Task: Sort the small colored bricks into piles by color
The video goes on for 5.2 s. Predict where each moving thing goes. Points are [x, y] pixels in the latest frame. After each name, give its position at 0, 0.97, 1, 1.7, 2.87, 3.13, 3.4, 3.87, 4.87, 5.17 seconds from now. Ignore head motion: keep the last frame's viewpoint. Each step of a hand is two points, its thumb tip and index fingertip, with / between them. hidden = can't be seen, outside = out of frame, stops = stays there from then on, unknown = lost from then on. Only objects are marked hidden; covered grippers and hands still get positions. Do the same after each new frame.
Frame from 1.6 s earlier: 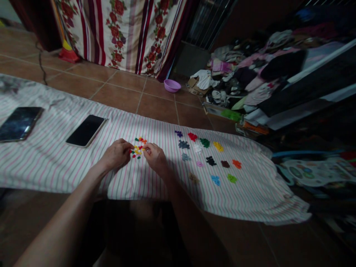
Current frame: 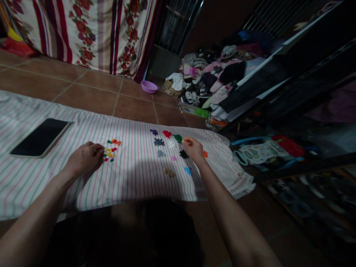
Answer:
small yellow brick: hidden hidden hidden hidden [114, 155] [119, 158] [121, 159] [124, 157] [180, 145] [192, 142]
left hand: [101, 149]/[102, 150] [102, 149]/[103, 150] [102, 149]/[103, 150] [100, 150]/[104, 151] [103, 158]/[104, 152] [114, 164]/[104, 148] [118, 152]/[112, 140] [113, 155]/[110, 144] [109, 156]/[108, 153] [109, 155]/[108, 152]
right hand: [185, 142]/[182, 141] [193, 143]/[193, 143] [193, 143]/[193, 143] [166, 138]/[163, 138] [114, 156]/[115, 156] [119, 162]/[119, 159] [121, 162]/[122, 159] [124, 158]/[124, 157] unknown

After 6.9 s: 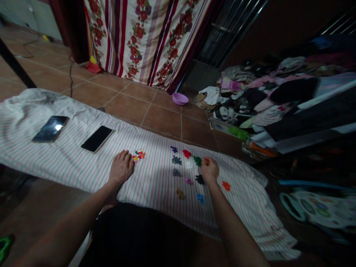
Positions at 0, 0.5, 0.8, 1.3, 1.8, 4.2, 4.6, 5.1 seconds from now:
small orange brick: hidden [143, 155] [143, 154] [143, 155] [146, 155] [229, 186] hidden hidden
right hand: [203, 161]/[202, 159] [148, 157]/[144, 155] [145, 156]/[142, 154] [144, 157]/[142, 156] [147, 157]/[146, 156] [231, 188]/[229, 183] [172, 164]/[169, 161] [144, 157]/[142, 154]

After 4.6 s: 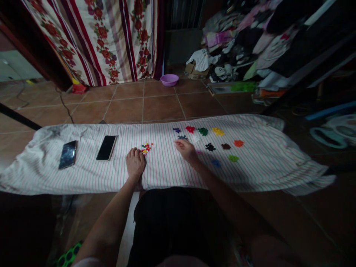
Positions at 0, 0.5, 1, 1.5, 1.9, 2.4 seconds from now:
small orange brick: hidden [151, 147] [151, 147] [152, 146] [154, 147] [160, 147]
right hand: [178, 145]/[175, 143] [152, 149]/[150, 146] [152, 149]/[151, 149] [153, 149]/[152, 148] [152, 150]/[152, 149] [160, 150]/[160, 148]

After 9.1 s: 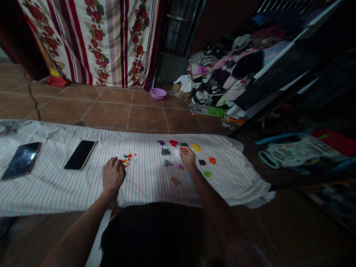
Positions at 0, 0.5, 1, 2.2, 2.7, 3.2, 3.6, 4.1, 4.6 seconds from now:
small red brick: [181, 149] [177, 143] [175, 141] hidden hidden hidden hidden hidden hidden
small red brick: hidden hidden hidden [129, 159] [128, 159] [130, 158] [133, 157] [156, 149] [175, 142]
right hand: [182, 151]/[180, 149] [178, 143]/[175, 142] [177, 142]/[173, 141] [130, 161]/[127, 159] [128, 160]/[127, 159] [132, 160]/[129, 158] [133, 156]/[132, 157] [157, 151]/[154, 148] [176, 143]/[173, 141]

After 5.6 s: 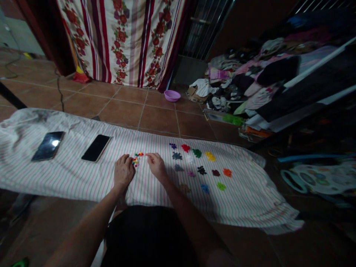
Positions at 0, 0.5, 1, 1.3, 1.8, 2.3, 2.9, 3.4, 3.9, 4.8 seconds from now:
small white brick: hidden hidden hidden hidden hidden [140, 160] [139, 159] [145, 157] [157, 158] [194, 159]
right hand: [150, 158]/[146, 155] [143, 162]/[138, 159] [142, 161]/[139, 158] [140, 161]/[137, 158] [141, 161]/[140, 160] [142, 160]/[140, 160] [141, 160]/[140, 160] [147, 159]/[145, 157] [159, 161]/[157, 158] [196, 160]/[194, 158]

